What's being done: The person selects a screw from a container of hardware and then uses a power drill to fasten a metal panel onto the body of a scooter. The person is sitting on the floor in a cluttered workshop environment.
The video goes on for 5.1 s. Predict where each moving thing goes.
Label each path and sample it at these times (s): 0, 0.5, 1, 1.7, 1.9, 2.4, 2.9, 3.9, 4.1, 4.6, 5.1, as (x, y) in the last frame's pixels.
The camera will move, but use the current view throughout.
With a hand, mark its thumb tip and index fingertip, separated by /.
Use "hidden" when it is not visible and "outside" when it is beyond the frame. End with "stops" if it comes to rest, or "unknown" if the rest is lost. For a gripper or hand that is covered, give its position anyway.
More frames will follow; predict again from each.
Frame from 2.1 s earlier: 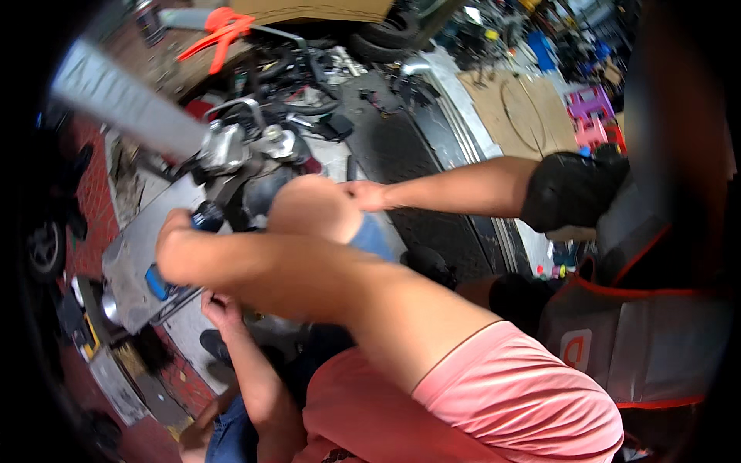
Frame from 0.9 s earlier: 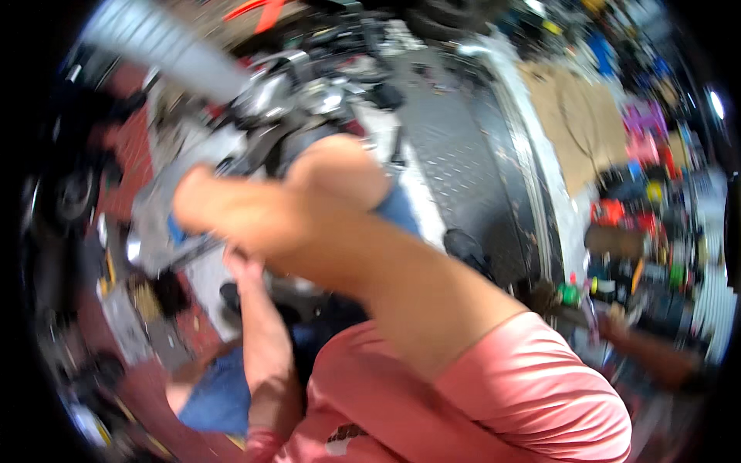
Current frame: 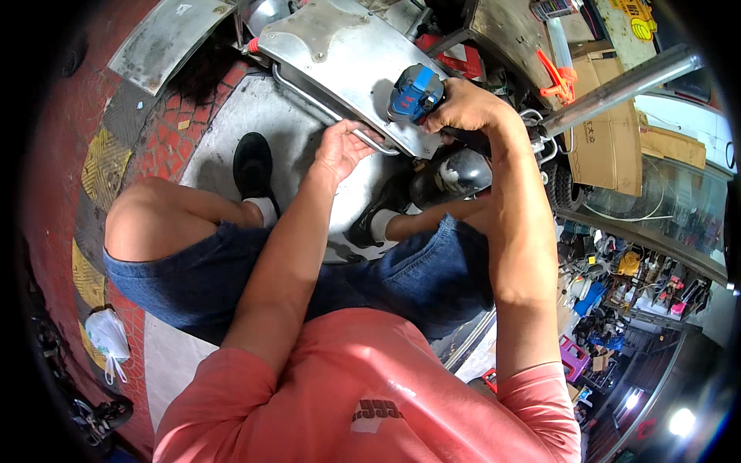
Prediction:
blue and black cordless drill: (417, 96) (419, 98) (419, 98) (422, 115) (423, 115) (427, 119) stops
right hand: (429, 129)/(431, 116) (431, 129)/(431, 113) (432, 129)/(433, 113) (431, 150)/(442, 118) (430, 149)/(441, 120) (426, 156)/(436, 146) (428, 152)/(443, 141) (428, 151)/(434, 142) stops

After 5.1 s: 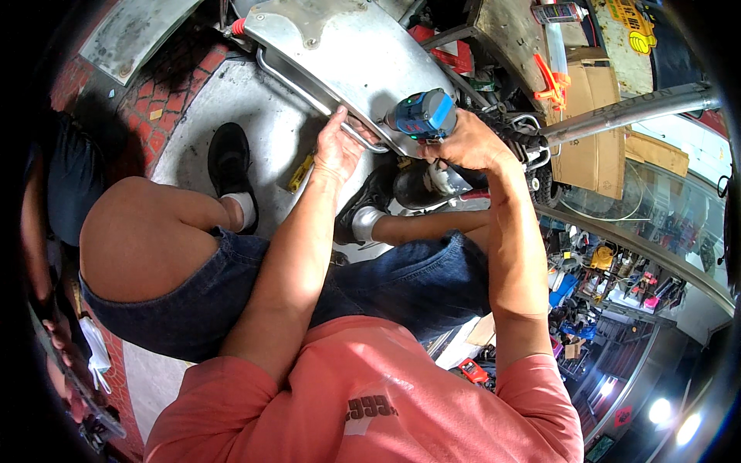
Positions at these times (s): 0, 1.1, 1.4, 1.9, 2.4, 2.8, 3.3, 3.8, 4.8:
blue and black cordless drill: (425, 116) (424, 112) (425, 109) (428, 108) (425, 116) (430, 119) (430, 120) (428, 120) (407, 107)
left hand: (339, 106)/(353, 117) (341, 105)/(353, 119) (339, 105)/(353, 116) (338, 102)/(348, 120) (335, 102)/(341, 127) (335, 101)/(339, 127) (336, 99)/(345, 123) (334, 101)/(350, 116) (321, 102)/(346, 98)

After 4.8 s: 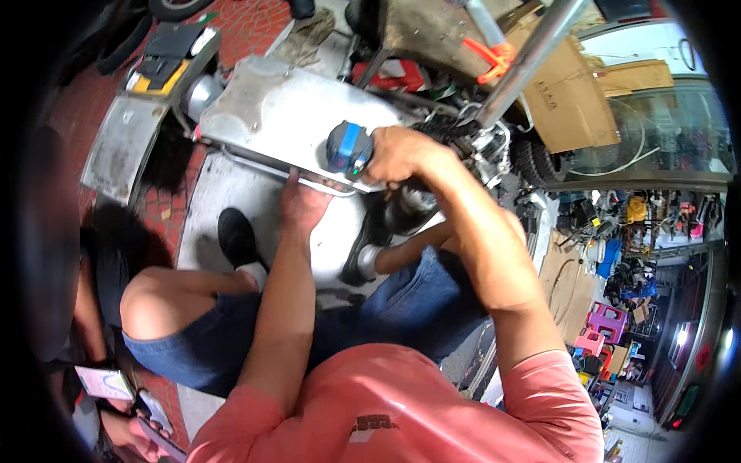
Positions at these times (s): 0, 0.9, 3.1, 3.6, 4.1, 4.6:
blue and black cordless drill: (351, 149) (361, 146) (369, 162) (376, 158) (376, 159) (355, 151)
left hand: (290, 169)/(312, 157) (294, 165)/(311, 175) (293, 166)/(312, 179) (293, 166)/(315, 171) stops
right hand: (372, 179)/(387, 171) (375, 179)/(390, 177) (385, 176)/(394, 165) (386, 177)/(393, 163) (390, 173)/(396, 161) (381, 168)/(388, 152)

